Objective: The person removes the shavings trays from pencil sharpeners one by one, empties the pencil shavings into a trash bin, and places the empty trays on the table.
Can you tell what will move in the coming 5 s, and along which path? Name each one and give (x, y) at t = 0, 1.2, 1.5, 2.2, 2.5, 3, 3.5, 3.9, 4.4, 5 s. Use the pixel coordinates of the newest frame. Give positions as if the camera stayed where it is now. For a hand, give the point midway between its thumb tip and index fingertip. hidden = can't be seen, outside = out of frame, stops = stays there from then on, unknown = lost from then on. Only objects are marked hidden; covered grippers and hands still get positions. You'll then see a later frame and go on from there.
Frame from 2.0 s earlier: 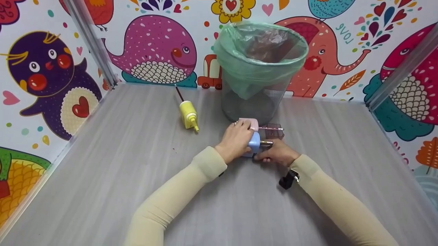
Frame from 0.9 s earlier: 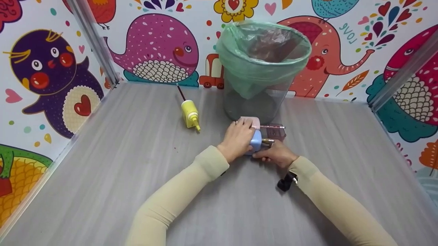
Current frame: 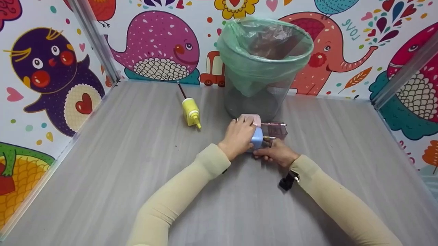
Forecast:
clear blue-grey shavings tray: (259, 150) (265, 146) (269, 147) (274, 147) (281, 146) (287, 143) (293, 126) (297, 106) (297, 89) (299, 51)
right hand: (253, 153) (267, 149) (271, 149) (278, 148) (285, 147) (290, 145) (297, 131) (300, 110) (302, 89) (306, 54)

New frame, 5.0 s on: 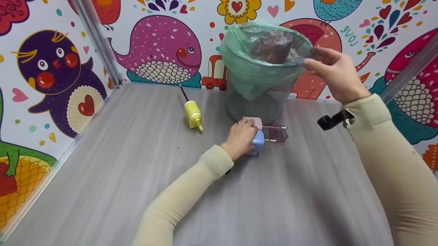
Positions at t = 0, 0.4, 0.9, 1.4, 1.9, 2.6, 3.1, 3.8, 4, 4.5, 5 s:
clear blue-grey shavings tray: (300, 56) (292, 45) (291, 44) (283, 46) (279, 45) (272, 46) stops
right hand: (307, 59) (297, 45) (290, 44) (284, 46) (283, 45) (276, 46) (276, 48) (278, 46) stops

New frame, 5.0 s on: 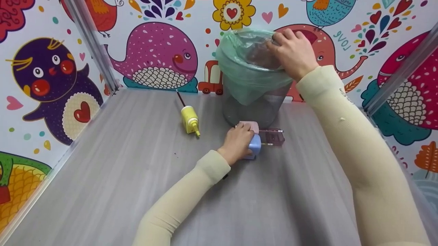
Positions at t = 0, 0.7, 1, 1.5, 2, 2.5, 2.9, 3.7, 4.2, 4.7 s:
clear blue-grey shavings tray: (267, 52) (277, 50) (293, 51) (308, 83) (295, 133) (285, 156) (278, 154) (274, 152) stops
right hand: (274, 52) (281, 46) (295, 54) (308, 85) (296, 136) (286, 159) (279, 165) (275, 160) stops

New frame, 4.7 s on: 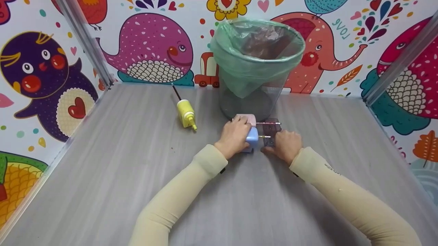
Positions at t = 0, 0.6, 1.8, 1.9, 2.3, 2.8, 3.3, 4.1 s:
left hand: (250, 138) (249, 139) (248, 137) (247, 134) (207, 107) (187, 112) (192, 115) (188, 119)
right hand: (272, 150) (273, 151) (276, 142) (275, 141) (267, 134) (249, 128) (247, 131) (247, 131)

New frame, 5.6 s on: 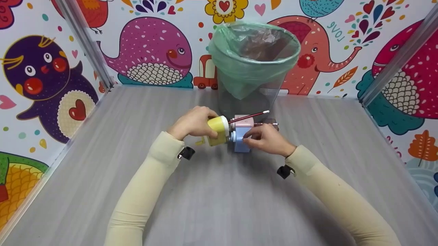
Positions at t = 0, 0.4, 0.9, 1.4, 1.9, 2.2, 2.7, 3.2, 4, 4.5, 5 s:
yellow pencil sharpener with red pencil: (217, 130) (229, 132) (240, 138) (249, 149) stops
translucent yellow shavings tray: (219, 140) (230, 142) (241, 149) (249, 158) stops
left hand: (218, 132) (231, 134) (242, 141) (249, 150) (248, 153) stops
right hand: (243, 145) (245, 148) (252, 159) (258, 167) (259, 174) (259, 176) (259, 175) (255, 168) (251, 166) stops

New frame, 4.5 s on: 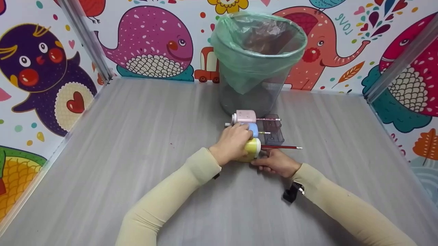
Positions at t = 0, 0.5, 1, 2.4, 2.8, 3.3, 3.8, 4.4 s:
translucent yellow shavings tray: (250, 158) (250, 157) (250, 158) (250, 158) (250, 158) (253, 158) (258, 157) (269, 160)
right hand: (252, 165) (251, 162) (251, 163) (251, 162) (252, 162) (255, 159) (261, 159) (275, 163)

